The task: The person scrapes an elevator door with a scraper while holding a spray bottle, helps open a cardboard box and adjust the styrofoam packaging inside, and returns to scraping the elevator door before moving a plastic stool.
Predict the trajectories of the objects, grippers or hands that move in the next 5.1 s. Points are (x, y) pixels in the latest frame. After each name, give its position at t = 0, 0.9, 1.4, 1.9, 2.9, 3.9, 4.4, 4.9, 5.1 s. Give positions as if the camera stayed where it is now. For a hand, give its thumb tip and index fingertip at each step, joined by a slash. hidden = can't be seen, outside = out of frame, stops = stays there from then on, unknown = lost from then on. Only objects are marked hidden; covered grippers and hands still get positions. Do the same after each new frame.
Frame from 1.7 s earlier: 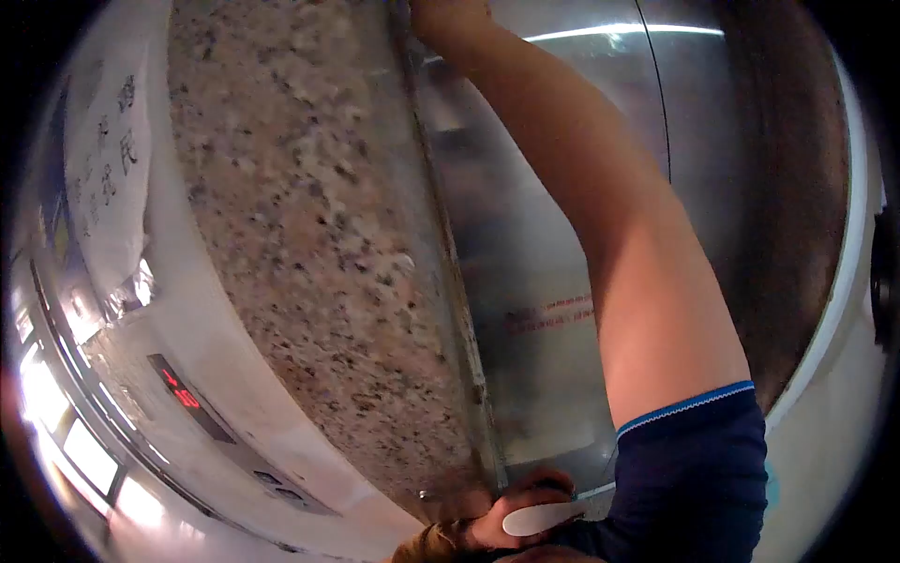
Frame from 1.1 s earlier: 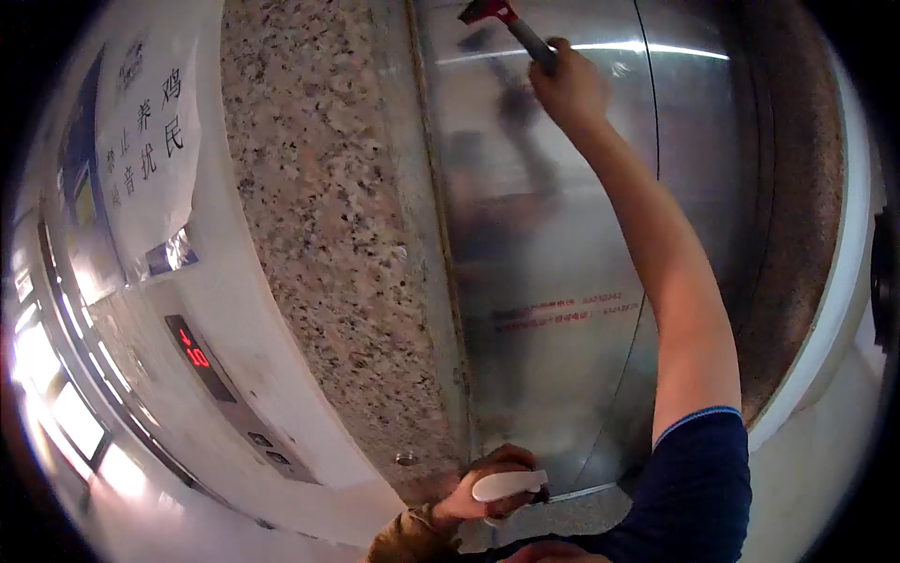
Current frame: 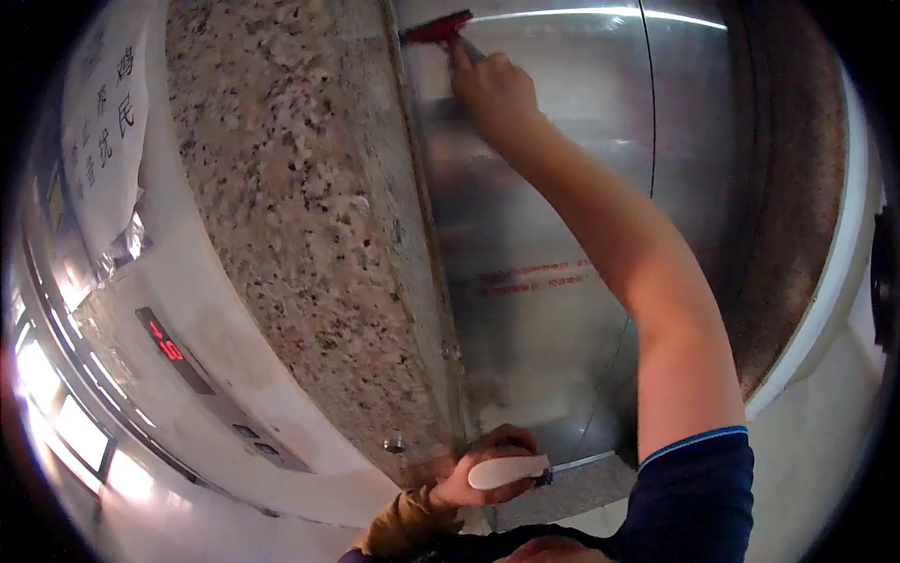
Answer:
red scraper with gray handle: (450, 35) (467, 39) (444, 41) (428, 49) outside outside outside outside outside
white spray bottle: (505, 472) (494, 459) (494, 459) (478, 457) (484, 454) (494, 459) (489, 453) (497, 455) (500, 453)
left hand: (526, 490)/(537, 462) (492, 486)/(527, 449) (505, 483)/(528, 449) (490, 478)/(511, 448) (492, 481)/(516, 450) (502, 483)/(524, 453) (498, 481)/(522, 449) (512, 473)/(530, 440) (521, 472)/(532, 437)
right hand: (470, 85)/(462, 52) (497, 85)/(491, 47) (471, 80)/(444, 41) (438, 77)/(441, 68) (423, 29)/(425, 12) (432, 23)/(438, 4) (424, 15)/(425, 3) outside outside

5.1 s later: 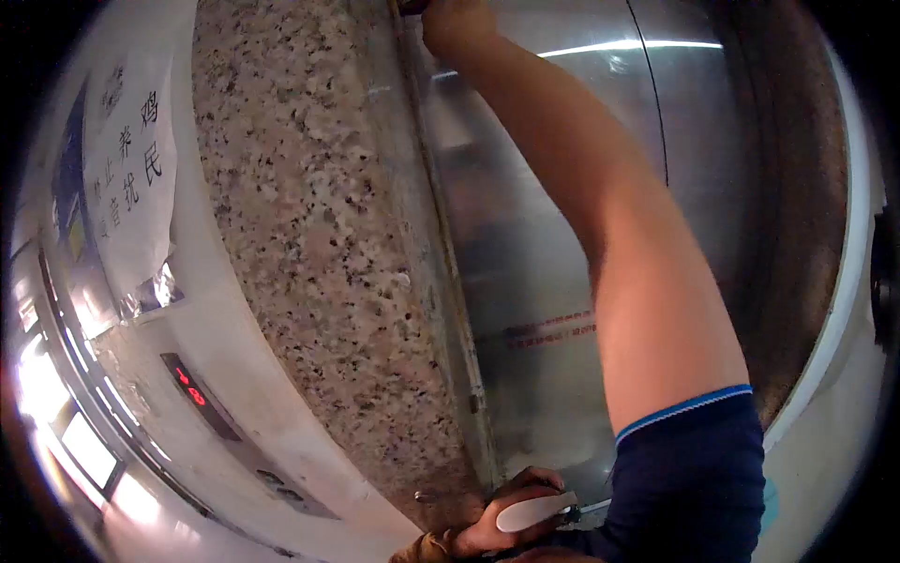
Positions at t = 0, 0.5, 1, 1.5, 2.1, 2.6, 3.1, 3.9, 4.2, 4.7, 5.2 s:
red scraper with gray handle: (415, 6) (432, 30) (449, 58) (420, 43) (461, 66) (466, 60) (415, 48) (438, 49) (422, 53) (414, 49) (407, 46)
white spray bottle: (533, 512) (517, 478) (530, 504) (529, 518) (531, 512) (535, 513) (521, 518) (517, 506) (523, 501) (507, 496) (516, 505)
left hand: (552, 528)/(564, 497) (534, 494)/(544, 464) (546, 514)/(556, 485) (549, 531)/(559, 503) (552, 525)/(564, 498) (554, 529)/(564, 502) (531, 535)/(546, 505) (530, 525)/(547, 492) (539, 516)/(553, 486) (528, 515)/(541, 482) (534, 519)/(546, 493)
right hand: (431, 43)/(434, 25) (432, 18)/outside (464, 92)/(462, 79) (445, 85)/(445, 71) (472, 100)/(473, 90) (479, 109)/(477, 98) (433, 106)/(433, 68) (449, 93)/(449, 82) (446, 92)/(442, 75) (406, 52)/(411, 15) (436, 93)/(433, 72)

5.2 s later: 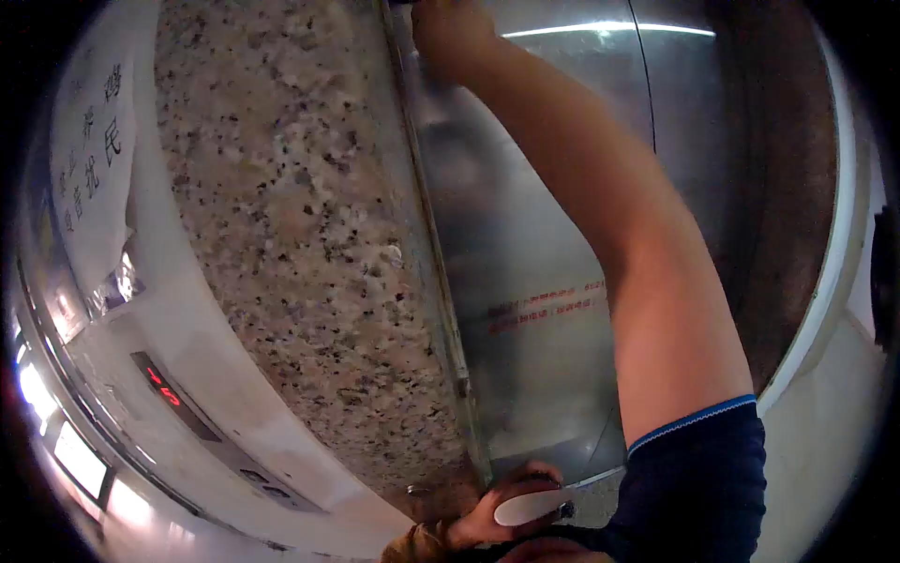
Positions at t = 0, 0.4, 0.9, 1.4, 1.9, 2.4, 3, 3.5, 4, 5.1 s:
red scraper with gray handle: (404, 3) hidden hidden hidden (461, 18) (426, 22) (449, 7) (457, 35) (465, 65) (463, 61)
white spray bottle: (530, 507) (533, 490) (527, 493) (529, 505) (536, 498) (515, 508) (551, 518) (521, 508) (538, 509) (542, 540)
left hand: (550, 520)/(563, 492) (550, 511)/(563, 474) (549, 510)/(562, 476) (545, 525)/(560, 490) (550, 517)/(563, 483) (526, 521)/(542, 488) (567, 532)/(587, 499) (536, 530)/(550, 490) (540, 530)/(560, 492) (563, 554)/(575, 530)
right hand: (433, 53)/(430, 32) (423, 8)/outside (412, 13)/outside outside (484, 60)/(466, 28) (437, 54)/(439, 43) (466, 51)/(464, 35) (418, 24)/(415, 6) (473, 105)/(464, 74) (476, 143)/(466, 84)

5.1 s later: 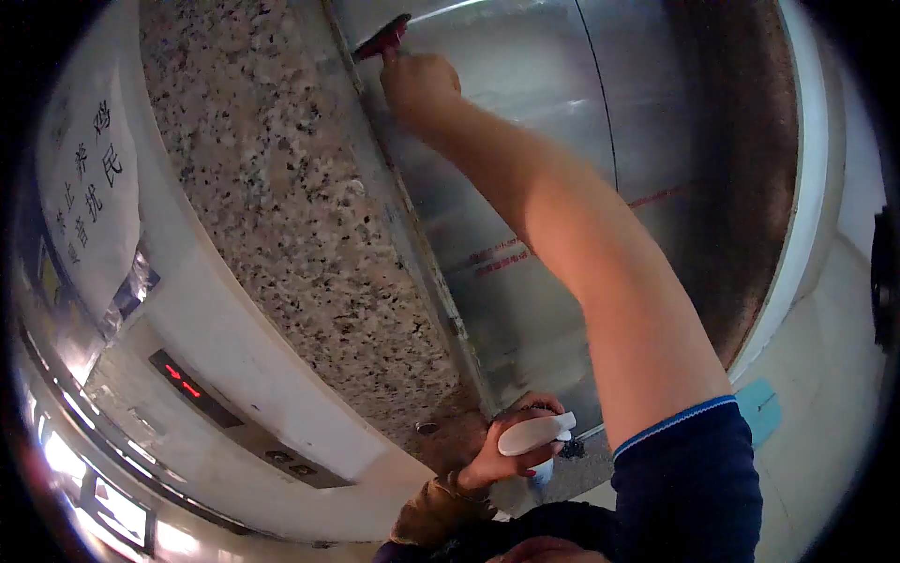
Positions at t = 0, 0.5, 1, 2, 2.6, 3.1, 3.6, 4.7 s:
red scraper with gray handle: (387, 42) (398, 49) (366, 23) outside (570, 514) (424, 507) (359, 483) (425, 445)
white spray bottle: (533, 435) (538, 416) (528, 406) (560, 440) (627, 515) (484, 509) (425, 461) (449, 422)
left hand: (557, 448)/(563, 421) (560, 432)/(570, 402) (552, 423)/(557, 394) (588, 449)/(583, 417) (664, 506)/(651, 477) (515, 483)/(471, 462) (420, 431)/(375, 433) (449, 400)/(428, 405)
right hand: (409, 100)/(394, 58) (418, 105)/(406, 61) (381, 71)/(375, 47) outside (635, 470)/(599, 442) (413, 4)/outside outside (388, 37)/(383, 38)

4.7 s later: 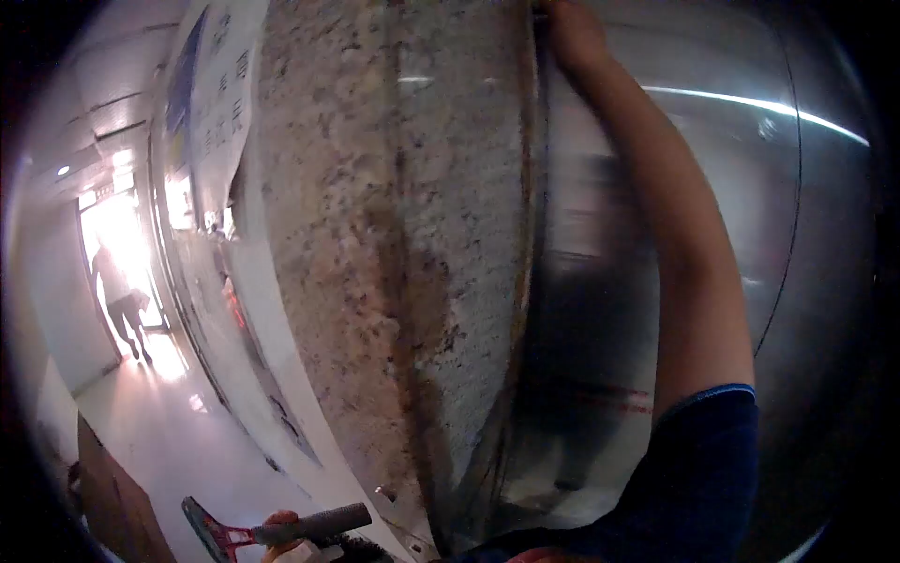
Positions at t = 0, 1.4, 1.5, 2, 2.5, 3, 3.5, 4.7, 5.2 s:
right hand: (539, 14)/(540, 19) outside outside outside outside outside outside outside/(512, 555) outside

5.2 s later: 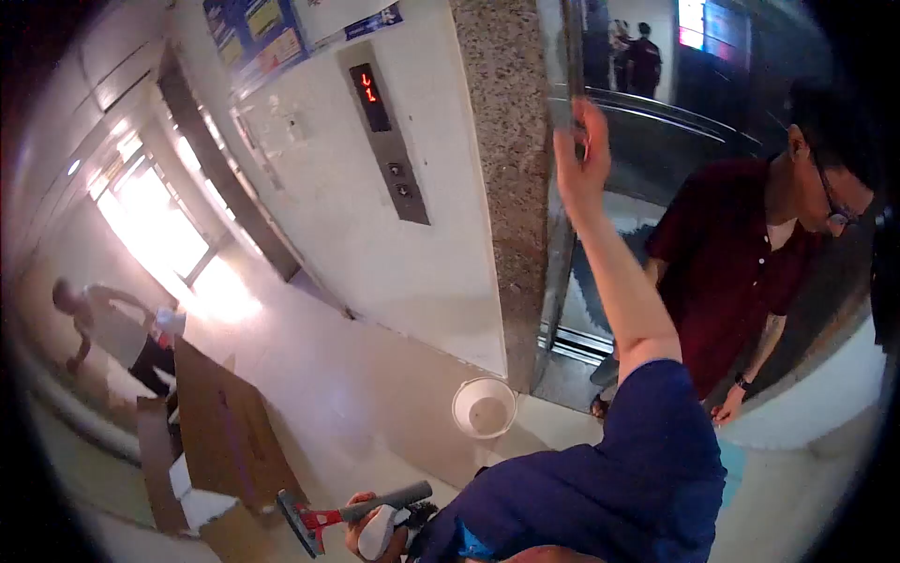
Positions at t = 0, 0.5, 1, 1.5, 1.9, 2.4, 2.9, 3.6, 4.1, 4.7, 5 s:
red scraper with gray handle: (332, 517) (316, 454) (334, 478) (330, 485) (248, 556) outside (195, 558) outside outside (230, 560) (178, 519)
white spray bottle: (380, 532) (356, 475) (373, 495) (373, 499) outside outside (195, 541) outside outside (238, 538) (188, 497)
large cardboard box with styrofoam: (218, 457) (218, 457) (218, 457) (218, 457) (218, 457) (218, 457) (176, 459) (190, 462) (223, 468) (236, 448) (211, 428)
left hand: (399, 504)/(396, 485) (395, 503)/(404, 451) (399, 490)/(375, 469) (397, 491)/(374, 471) outside/(268, 549) (226, 560)/(214, 555) (197, 530)/(191, 534) (219, 552)/(218, 560) (244, 560)/outside (238, 523)/(229, 530) (193, 483)/(184, 489)
right hand: (558, 134)/(583, 103) (580, 76)/(587, 40) (592, 62)/(599, 36) (544, 214)/(555, 183) (472, 473)/(467, 458) (263, 481)/(239, 468) (194, 466)/(192, 465) (241, 458)/(242, 458) (271, 420)/(274, 421) (322, 405)/(318, 412) (304, 402)/(303, 414)

